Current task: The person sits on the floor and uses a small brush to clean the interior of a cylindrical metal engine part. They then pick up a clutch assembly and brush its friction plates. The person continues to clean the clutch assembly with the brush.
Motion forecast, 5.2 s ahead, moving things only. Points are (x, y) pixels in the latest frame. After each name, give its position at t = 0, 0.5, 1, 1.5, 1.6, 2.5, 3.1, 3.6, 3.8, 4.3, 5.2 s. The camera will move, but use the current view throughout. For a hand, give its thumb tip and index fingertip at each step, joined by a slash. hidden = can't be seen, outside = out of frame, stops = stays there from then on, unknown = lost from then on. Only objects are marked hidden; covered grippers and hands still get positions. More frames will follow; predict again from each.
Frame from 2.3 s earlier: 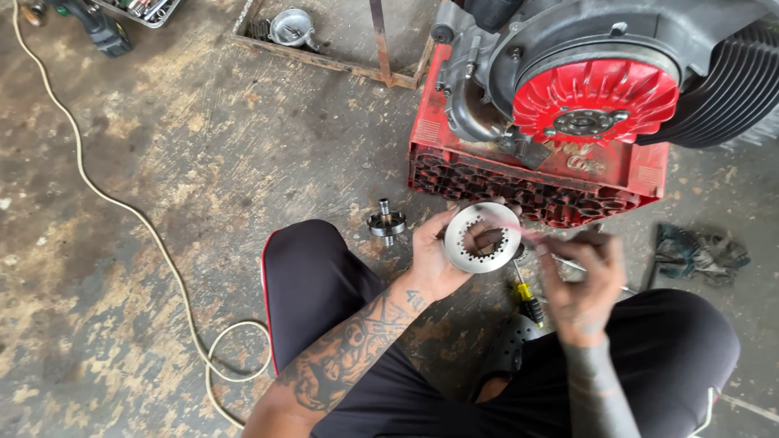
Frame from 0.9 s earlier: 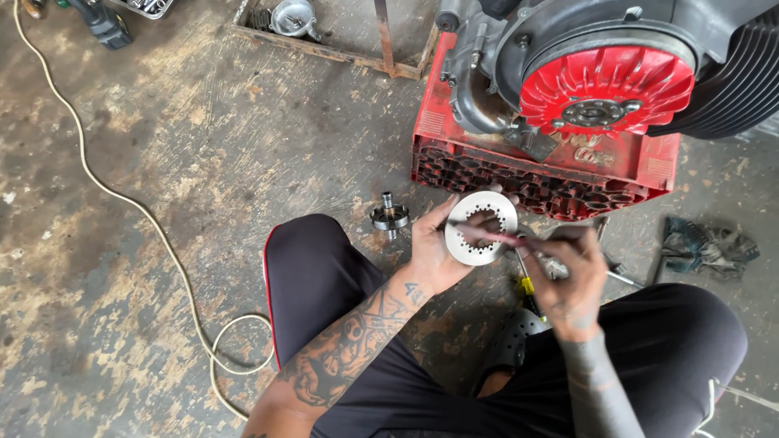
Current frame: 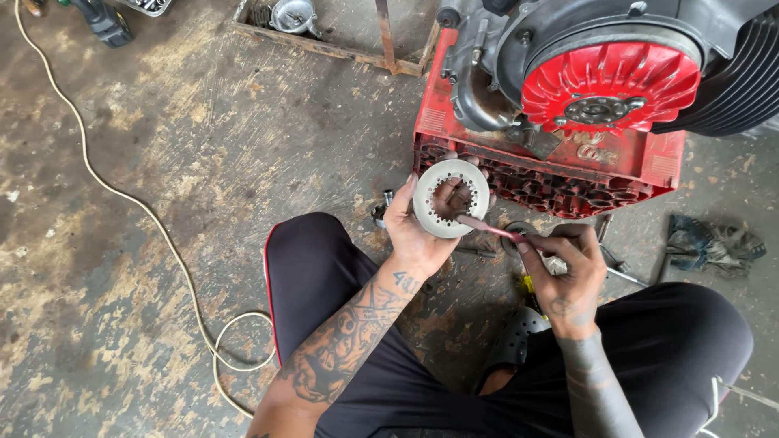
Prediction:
round steel clutch plate with inner teeth: (452, 198) (450, 198) (458, 204) (464, 208) (464, 209) (479, 223) (488, 227) (487, 232) (485, 234) (478, 224) (445, 198)
small red-handled brush: (505, 234) (521, 235) (494, 244) (517, 237) (517, 235) (528, 227) (555, 213) (545, 217) (507, 235) (492, 241) (490, 243)
left hand: (413, 166)/(444, 162) (412, 168)/(441, 161) (420, 168)/(453, 168) (424, 187)/(474, 181) (427, 187)/(476, 173) (452, 189)/(492, 176) (464, 199)/(484, 201) (466, 201)/(490, 194) (464, 199)/(489, 191) (461, 187)/(490, 181) (407, 165)/(438, 162)
right hand: (521, 243)/(529, 238) (528, 242)/(535, 238) (513, 253)/(522, 247) (534, 249)/(545, 239) (542, 247)/(554, 235) (546, 235)/(556, 232) (572, 223)/(584, 221) (561, 226)/(569, 223) (526, 240)/(533, 237) (509, 248)/(515, 241) (506, 252)/(511, 246)

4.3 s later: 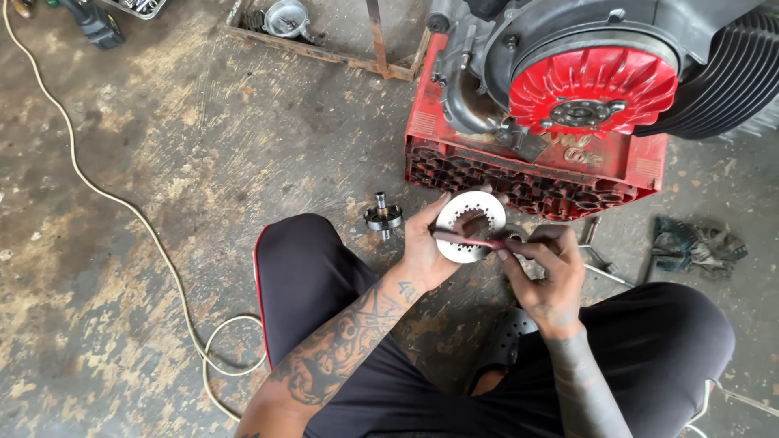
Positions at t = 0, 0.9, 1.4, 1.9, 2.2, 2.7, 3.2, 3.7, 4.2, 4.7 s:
round steel clutch plate with inner teeth: (471, 226) (438, 201) (448, 206) (454, 211) (464, 218) (501, 226) (459, 205) (450, 216) (455, 221) (455, 222)
small red-handled brush: (484, 243) (483, 245) (521, 225) (527, 226) (550, 213) (554, 232) (520, 237) (476, 256) (505, 247) (526, 232)
left hand: (454, 190)/(482, 184) (400, 169)/(430, 166) (414, 182)/(438, 178) (420, 176)/(446, 174) (427, 186)/(453, 186) (454, 193)/(474, 205) (409, 177)/(462, 157) (411, 191)/(443, 168) (415, 188)/(448, 181) (416, 194)/(451, 186)
right hand: (502, 251)/(508, 243) (499, 254)/(503, 249) (538, 238)/(547, 235) (540, 237)/(550, 235) (559, 232)/(565, 227) (519, 248)/(529, 255) (545, 259)/(538, 244) (492, 267)/(489, 265) (518, 257)/(518, 255) (546, 245)/(548, 244)

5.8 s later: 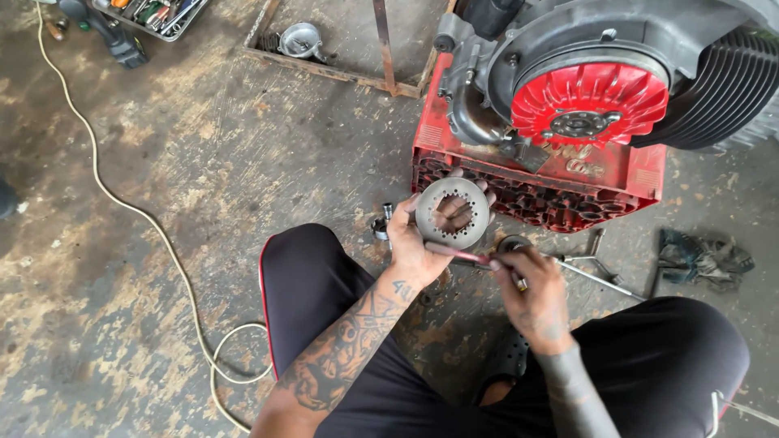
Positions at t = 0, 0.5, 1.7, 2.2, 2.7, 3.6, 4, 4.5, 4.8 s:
round steel clutch plate with inner teeth: (453, 213) (454, 217) (446, 215) (450, 216) (452, 216) (459, 227) (463, 230) stops
small red-handled brush: (472, 258) (510, 240) (493, 251) (515, 233) (504, 243) (511, 232) (524, 225) (513, 221) (496, 231)
left hand: (416, 185)/(452, 179) (419, 190)/(446, 181) (408, 193)/(437, 182) (413, 192)/(445, 181) (413, 197)/(455, 171) (427, 204)/(466, 186) (435, 205)/(462, 197) (439, 215)/(454, 215) (440, 209)/(455, 210)
right hand: (490, 263)/(492, 260) (533, 252)/(532, 250) (506, 259)/(506, 262) (536, 241)/(535, 244) (521, 251)/(522, 251) (529, 241)/(528, 244) (542, 234)/(543, 239) (531, 231)/(532, 236) (513, 239)/(514, 243)

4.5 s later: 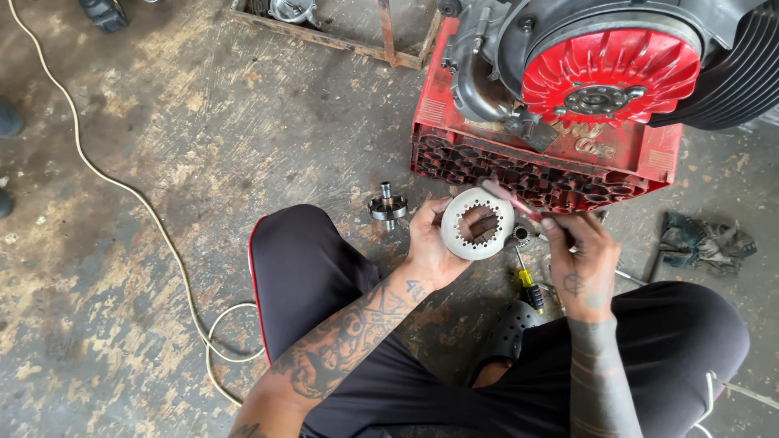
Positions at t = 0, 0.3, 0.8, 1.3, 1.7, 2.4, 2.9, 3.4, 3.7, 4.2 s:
round steel clutch plate with inner teeth: (477, 224) (473, 224) (466, 221) (472, 217) (470, 206) (443, 193) (450, 197) (466, 205) (469, 207) (471, 215)
small red-handled brush: (526, 208) (507, 218) (504, 218) (497, 215) (483, 231) (471, 242) (499, 234) (533, 221) (550, 219) (540, 223)
left hand: (446, 201)/(463, 201) (448, 194)/(464, 197) (448, 189)/(461, 189) (450, 183)/(472, 178) (443, 175)/(459, 172) (399, 167)/(441, 155) (412, 172)/(451, 149) (429, 169)/(464, 160) (431, 187)/(481, 165) (437, 178)/(476, 174)
right hand: (545, 220)/(545, 225) (525, 228)/(526, 232) (523, 227)/(524, 231) (518, 225)/(519, 229) (502, 239)/(507, 239) (490, 251)/(490, 255) (518, 245)/(522, 246) (559, 231)/(562, 229) (573, 232)/(580, 227) (565, 237)/(567, 234)

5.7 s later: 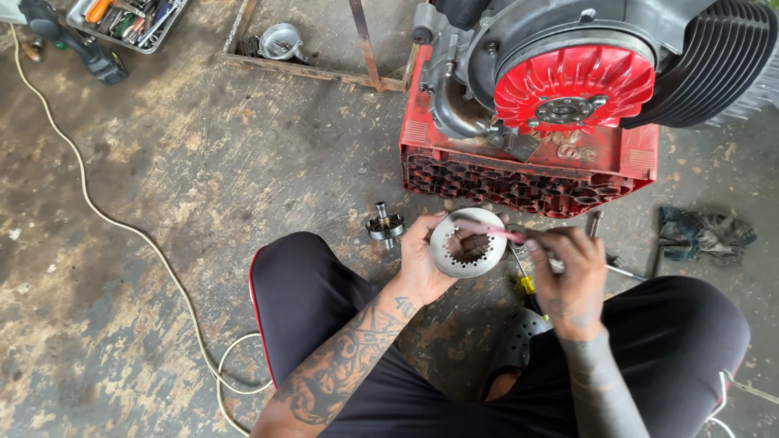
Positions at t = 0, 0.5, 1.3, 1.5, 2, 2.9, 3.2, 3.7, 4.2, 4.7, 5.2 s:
round steel clutch plate with inner teeth: (469, 242) (469, 244) (467, 242) (466, 240) (453, 231) (428, 217) (430, 218) (439, 220) (438, 222) (440, 226) (450, 227)
small red-handled brush: (504, 234) (512, 230) (501, 233) (484, 245) (470, 251) (485, 246) (494, 245) (504, 242) (470, 264) (516, 235) (492, 256)
left hand: (450, 216)/(472, 209) (448, 219)/(477, 208) (446, 212)/(468, 206) (444, 208)/(465, 203) (430, 193)/(452, 191) (389, 194)/(427, 170) (390, 192)/(430, 166) (400, 190)/(440, 173) (401, 192)/(440, 177) (403, 196)/(435, 187) (413, 205)/(451, 188)
right hand: (530, 239)/(528, 237) (535, 239)/(536, 237) (524, 243)/(525, 238) (510, 253)/(513, 247) (498, 258)/(501, 255) (505, 259)/(506, 255) (514, 254)/(515, 254) (526, 249)/(528, 249) (490, 269)/(491, 267) (538, 243)/(542, 238) (510, 262)/(520, 252)

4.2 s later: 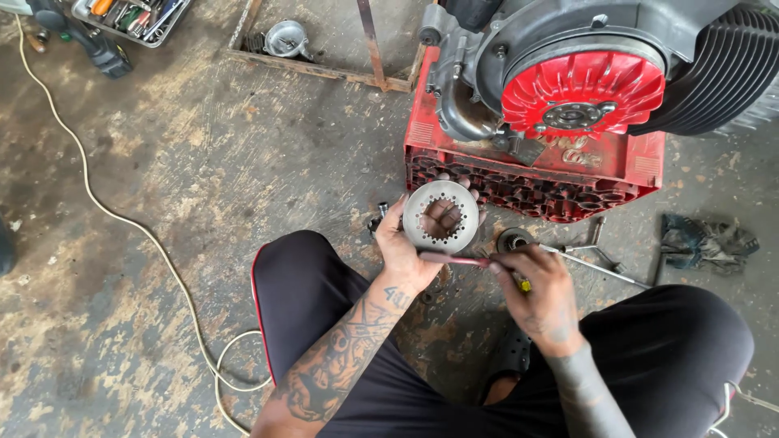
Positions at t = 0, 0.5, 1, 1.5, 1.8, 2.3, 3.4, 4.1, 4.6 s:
round steel clutch plate with inner teeth: (441, 218) (442, 222) (452, 223) (440, 223) (433, 221) (439, 219) (446, 225) (459, 231) (468, 236)
small red-handled brush: (471, 260) (518, 232) (494, 253) (513, 241) (504, 243) (497, 245) (532, 232) (516, 236) (519, 231)
left hand: (404, 186)/(443, 172) (405, 191)/(438, 182) (415, 200)/(454, 184) (404, 187)/(436, 181) (395, 188)/(426, 180) (404, 191)/(444, 179) (408, 192)/(437, 187) (426, 197)/(458, 192) (437, 211)/(473, 200)
right hand: (492, 266)/(493, 264) (540, 241)/(544, 236) (512, 259)/(522, 249) (535, 254)/(540, 248) (530, 254)/(533, 251) (516, 252)/(520, 248) (552, 239)/(566, 237) (534, 245)/(546, 242) (541, 239)/(549, 238)

